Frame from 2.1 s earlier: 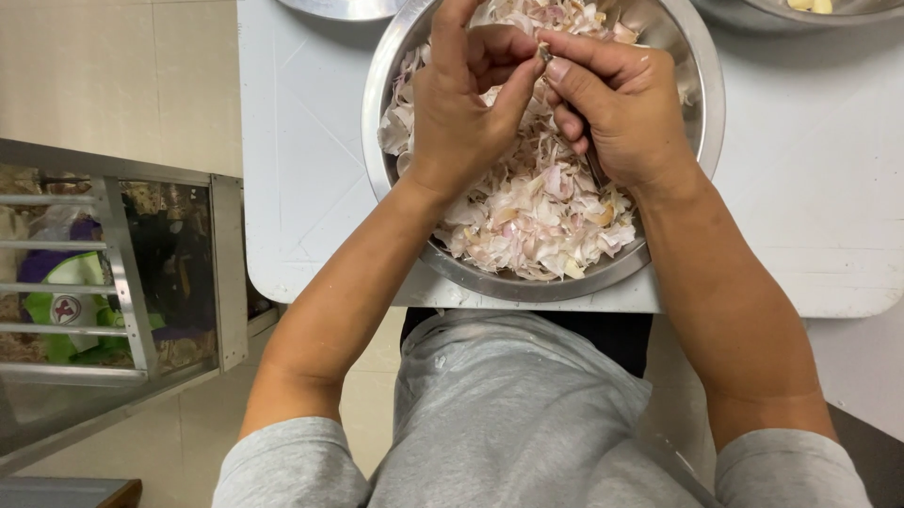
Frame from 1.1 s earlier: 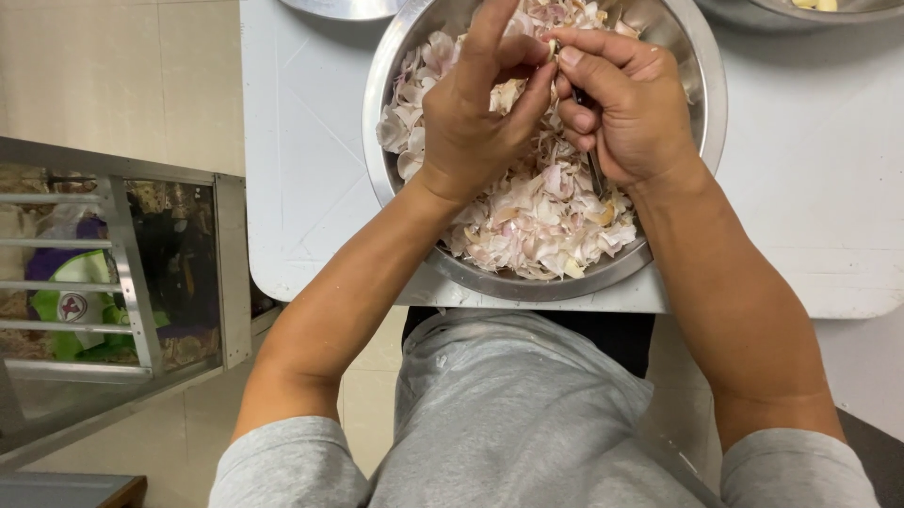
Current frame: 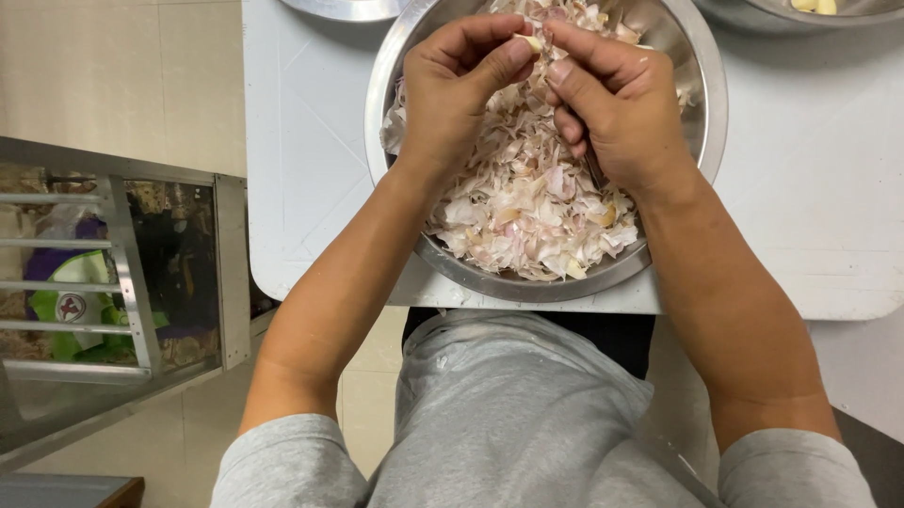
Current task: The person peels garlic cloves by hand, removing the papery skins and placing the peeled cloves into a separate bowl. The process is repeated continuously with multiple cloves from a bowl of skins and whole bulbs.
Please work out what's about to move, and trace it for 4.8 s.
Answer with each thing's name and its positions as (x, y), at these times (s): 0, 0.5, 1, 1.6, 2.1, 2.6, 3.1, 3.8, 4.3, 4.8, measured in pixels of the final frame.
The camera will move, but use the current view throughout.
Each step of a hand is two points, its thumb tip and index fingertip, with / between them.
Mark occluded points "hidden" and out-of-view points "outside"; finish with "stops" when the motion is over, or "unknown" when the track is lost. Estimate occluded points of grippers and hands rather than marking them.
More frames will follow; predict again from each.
small garlic clove: (530, 44) (533, 44) (529, 39) (529, 37) (536, 41) (528, 41) (528, 34) (535, 44) (553, 8) hidden
small paring knife: (582, 124) (592, 108) (578, 120) (581, 115) (577, 119) (596, 110) (571, 112) (588, 114) hidden hidden
left hand: (526, 49)/(525, 26) (531, 50)/(524, 26) (528, 50)/(516, 27) (530, 52)/(505, 19) (538, 59)/(511, 21) (529, 51)/(502, 8) (524, 50)/(515, 18) (534, 58)/(522, 30) (543, 10)/(543, 12) outside
right hand: (552, 72)/(545, 20) (569, 47)/(558, 21) (549, 68)/(538, 25) (556, 60)/(548, 17) (551, 64)/(544, 26) (577, 40)/(569, 12) (550, 64)/(545, 15) (571, 42)/(557, 14) (555, 66)/(539, 47) (573, 48)/(562, 31)

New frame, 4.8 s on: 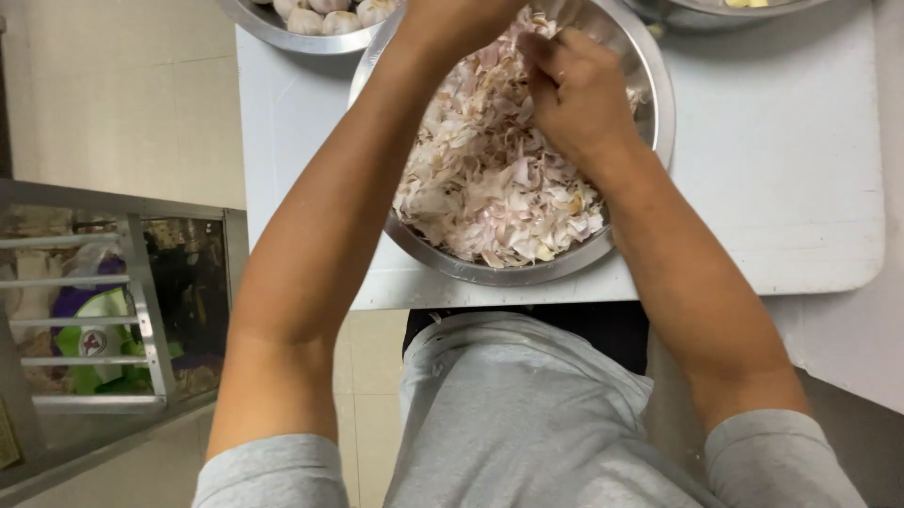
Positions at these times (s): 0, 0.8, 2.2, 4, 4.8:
left hand: (472, 6)/(470, 19) (643, 43)/(678, 40) outside (448, 103)/(446, 55) (399, 106)/(417, 89)
right hand: (529, 57)/(518, 43) (522, 89)/(533, 100) (536, 94)/(523, 95) (744, 7)/(779, 30) (553, 72)/(533, 42)

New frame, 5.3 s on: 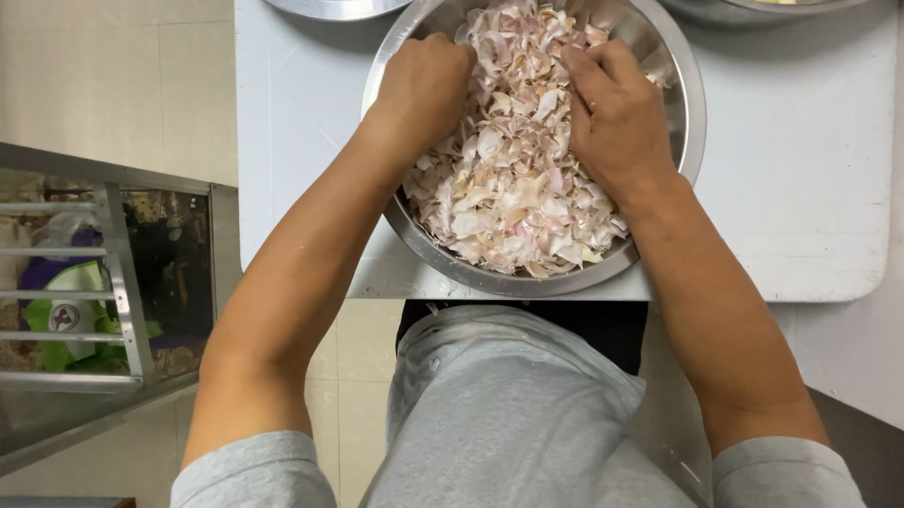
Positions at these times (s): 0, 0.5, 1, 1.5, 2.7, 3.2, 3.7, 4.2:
plump garlic clove: hidden (511, 55) (554, 73) (553, 65) (502, 21) (504, 23) (511, 33) (512, 44)
small paring knife: hidden hidden (586, 79) (587, 115) (550, 89) (549, 91) (556, 93) (560, 87)
left hand: (437, 75)/(451, 82) (488, 55)/(483, 76) (547, 74)/(556, 54) (543, 75)/(562, 46) (495, 29)/(499, 14) (502, 32)/(506, 22) (511, 42)/(508, 22) (520, 58)/(503, 20)
right hand: (576, 81)/(561, 53) (588, 62)/(572, 63) (554, 84)/(554, 59) (552, 81)/(550, 69) (522, 52)/(510, 5) (520, 54)/(505, 10) (535, 48)/(525, 12) (540, 43)/(531, 6)

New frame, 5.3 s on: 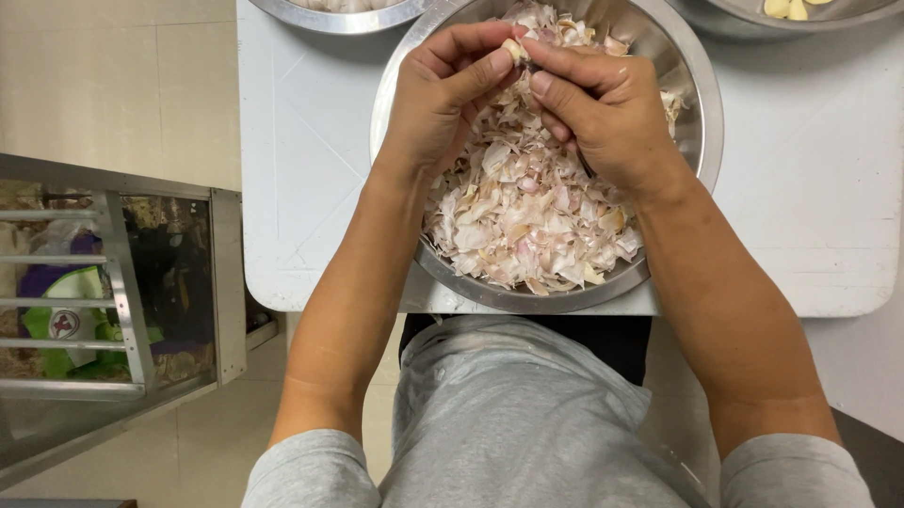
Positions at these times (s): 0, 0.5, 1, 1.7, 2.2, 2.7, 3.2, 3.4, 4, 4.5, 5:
small paring knife: (564, 123) (572, 120) (585, 107) (561, 118) (555, 116) (555, 116) (588, 112) (596, 110) (555, 116) (578, 111) (569, 111)
left hand: (509, 61)/(510, 33) (516, 74)/(523, 37) (522, 83)/(522, 28) (501, 64)/(494, 28) (507, 67)/(501, 32) (507, 65)/(503, 31) (518, 81)/(519, 41) (509, 75)/(509, 32) (505, 64)/(501, 33) (516, 75)/(518, 36) (504, 63)/(498, 29)
right hand: (531, 84)/(521, 41) (544, 79)/(532, 48) (565, 52)/(559, 20) (533, 86)/(523, 46) (528, 80)/(518, 42) (528, 83)/(519, 34) (567, 47)/(559, 11) (567, 45)/(562, 11) (527, 82)/(517, 39) (554, 57)/(542, 27) (545, 63)/(533, 34)

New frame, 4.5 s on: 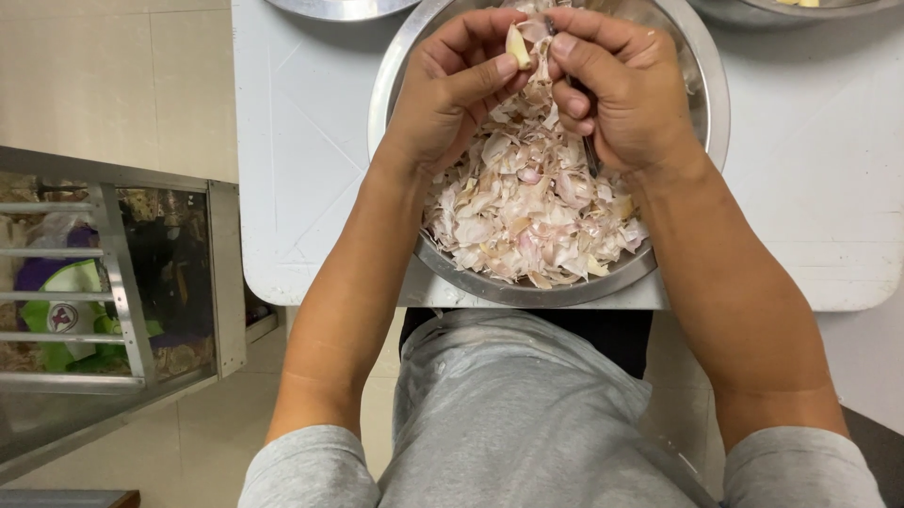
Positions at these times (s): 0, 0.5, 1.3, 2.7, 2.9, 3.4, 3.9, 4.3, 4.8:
plump garlic clove: (517, 47) (502, 36) (503, 37) (518, 50) (518, 46) (529, 47) (505, 34) stops
small paring knife: (581, 102) (572, 102) (555, 107) hidden (567, 104) (585, 103) (571, 105) (560, 104) (559, 103)
left hand: (518, 64)/(519, 24) (505, 52)/(499, 16) (505, 48)/(495, 31) (523, 59)/(511, 20) (524, 56)/(509, 15) (523, 61)/(503, 4) (505, 45)/(506, 19) (502, 40)/(500, 25) (504, 42)/(503, 35)
right hand: (557, 45)/(545, 14) (547, 52)/(535, 21) (524, 69)/(514, 25) (538, 55)/(525, 26) (537, 61)/(524, 22) (559, 45)/(547, 13) (539, 61)/(531, 8) (529, 70)/(521, 18) (531, 63)/(522, 26)

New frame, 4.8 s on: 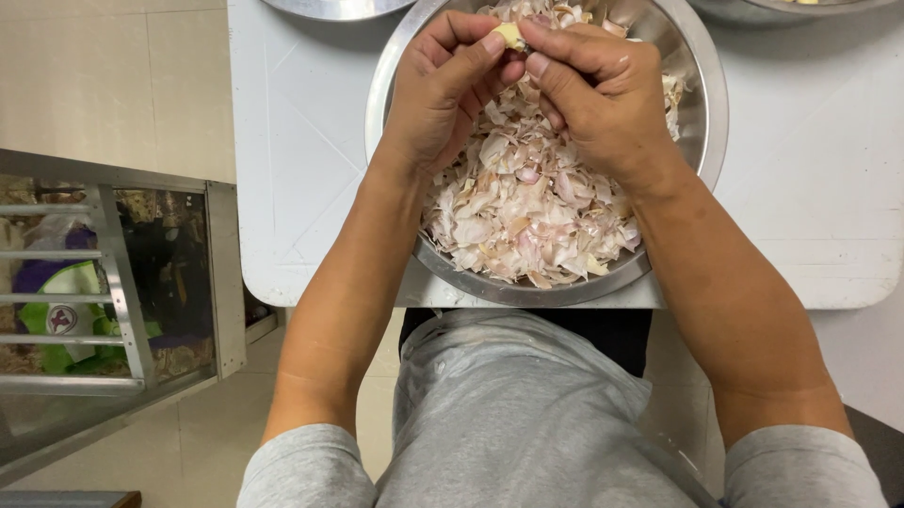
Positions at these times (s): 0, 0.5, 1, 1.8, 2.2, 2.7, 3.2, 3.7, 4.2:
small paring knife: (557, 102) (576, 105) (557, 105) (573, 99) (566, 96) (568, 96) hidden hidden hidden
left hand: (501, 41)/(500, 34) (497, 49)/(498, 31) (502, 46)/(500, 35) (500, 39)/(494, 23) (491, 43)/(484, 16) (498, 48)/(479, 1) (500, 46)/(491, 7) (509, 45)/(503, 16) (587, 18)/(565, 41)
right hand: (528, 62)/(518, 25) (547, 51)/(539, 0) (527, 62)/(519, 18) (548, 43)/(534, 20) (538, 52)/(532, 22) (541, 59)/(545, 19) (533, 61)/(520, 34) (546, 53)/(531, 12) (576, 154)/(563, 131)

